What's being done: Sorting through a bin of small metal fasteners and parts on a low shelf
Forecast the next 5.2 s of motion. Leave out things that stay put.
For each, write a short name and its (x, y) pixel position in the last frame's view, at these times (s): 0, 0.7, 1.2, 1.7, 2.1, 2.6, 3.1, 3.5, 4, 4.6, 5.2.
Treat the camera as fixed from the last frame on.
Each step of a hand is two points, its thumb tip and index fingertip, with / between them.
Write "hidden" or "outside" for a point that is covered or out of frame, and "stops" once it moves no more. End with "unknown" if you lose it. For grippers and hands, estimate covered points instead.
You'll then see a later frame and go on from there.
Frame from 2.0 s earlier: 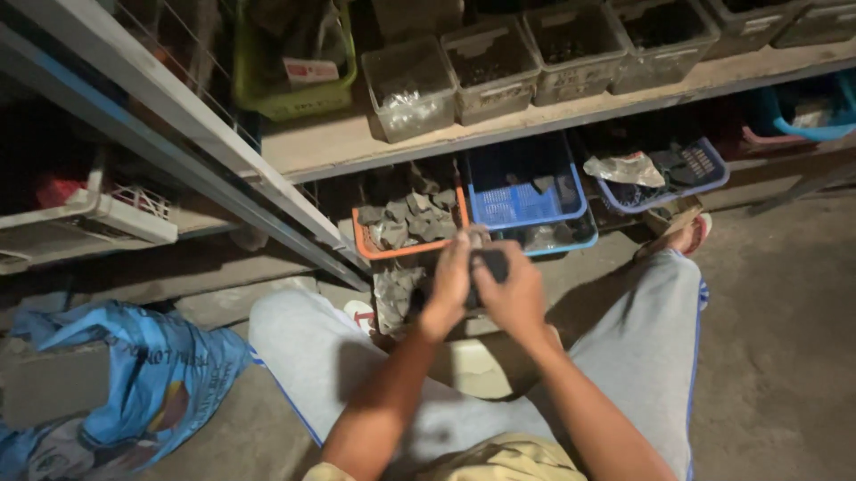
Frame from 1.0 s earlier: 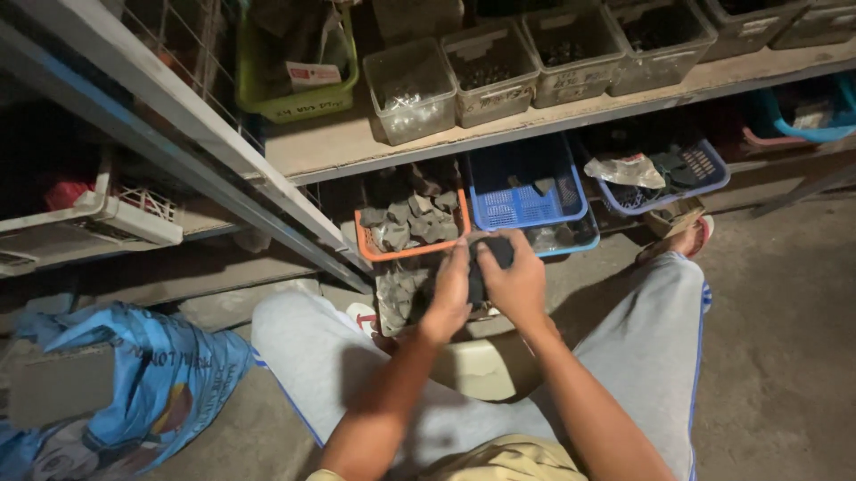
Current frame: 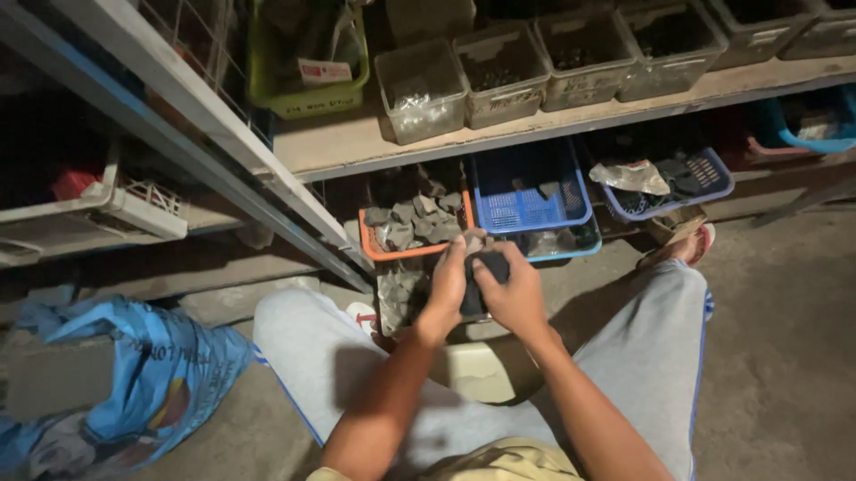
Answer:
black cloth: (487, 270) (472, 284) (480, 279) (483, 274) (477, 281) (482, 278) (486, 270) (480, 273) (498, 261) (478, 283) (489, 261)
flat gray metal part: (473, 243) (462, 252) (466, 252) (469, 253) (462, 251) (458, 256) (463, 248) (460, 247) (471, 253) (459, 255) (462, 250)
left hand: (461, 236)/(483, 227) (462, 229)/(475, 238) (457, 238)/(472, 240) (461, 241)/(478, 238) (456, 232)/(470, 234) (443, 219)/(447, 227) (445, 226)/(455, 247) (458, 220)/(470, 242) (469, 229)/(474, 247) (443, 226)/(456, 243) (446, 235)/(468, 246)
right hand: (475, 268)/(483, 251) (462, 286)/(469, 271) (469, 276)/(479, 262) (474, 273)/(485, 257) (465, 277)/(475, 263) (472, 272)/(481, 259) (477, 259)/(487, 246) (469, 271)/(480, 258) (490, 250)/(500, 240) (465, 280)/(476, 267) (479, 255)/(490, 240)

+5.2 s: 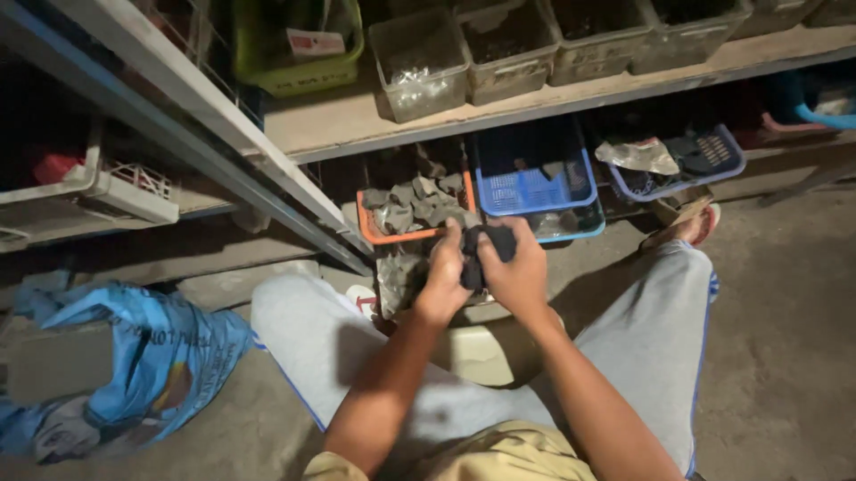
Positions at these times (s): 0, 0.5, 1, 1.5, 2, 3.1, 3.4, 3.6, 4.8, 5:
black cloth: (491, 246) (477, 269) (498, 232) (495, 237) (485, 240) (472, 249) (480, 251) (471, 259) (509, 249) (501, 247)
left hand: (447, 219)/(470, 230) (446, 210)/(459, 215) (458, 213)/(464, 216) (463, 213)/(467, 216) (447, 213)/(456, 211) (443, 217)/(455, 219) (438, 215)/(448, 213) (439, 218)/(445, 212) (473, 233)/(473, 215) (476, 233)/(476, 216)
right hand: (481, 240)/(492, 224) (466, 269)/(476, 254) (482, 237)/(484, 219) (481, 239)/(482, 224) (474, 238)/(477, 227) (462, 245)/(470, 233) (468, 247)/(473, 236) (459, 252)/(465, 243) (495, 246)/(498, 235) (490, 247)/(491, 235)

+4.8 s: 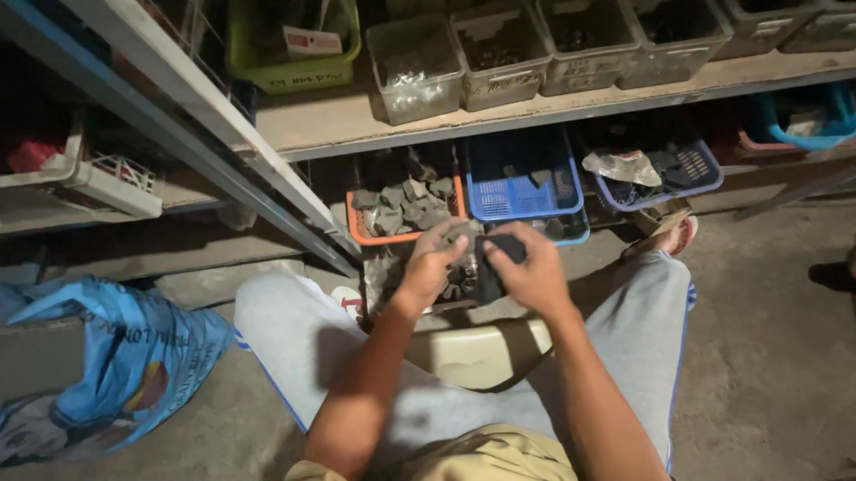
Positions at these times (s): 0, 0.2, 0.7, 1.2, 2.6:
flat gray metal part: (460, 238) (458, 239) (447, 236) (443, 230) (452, 244)
left hand: (465, 236)/(464, 218) (467, 236)/(467, 219) (450, 221)/(455, 212) (441, 214)/(442, 210) (437, 215)/(459, 216)

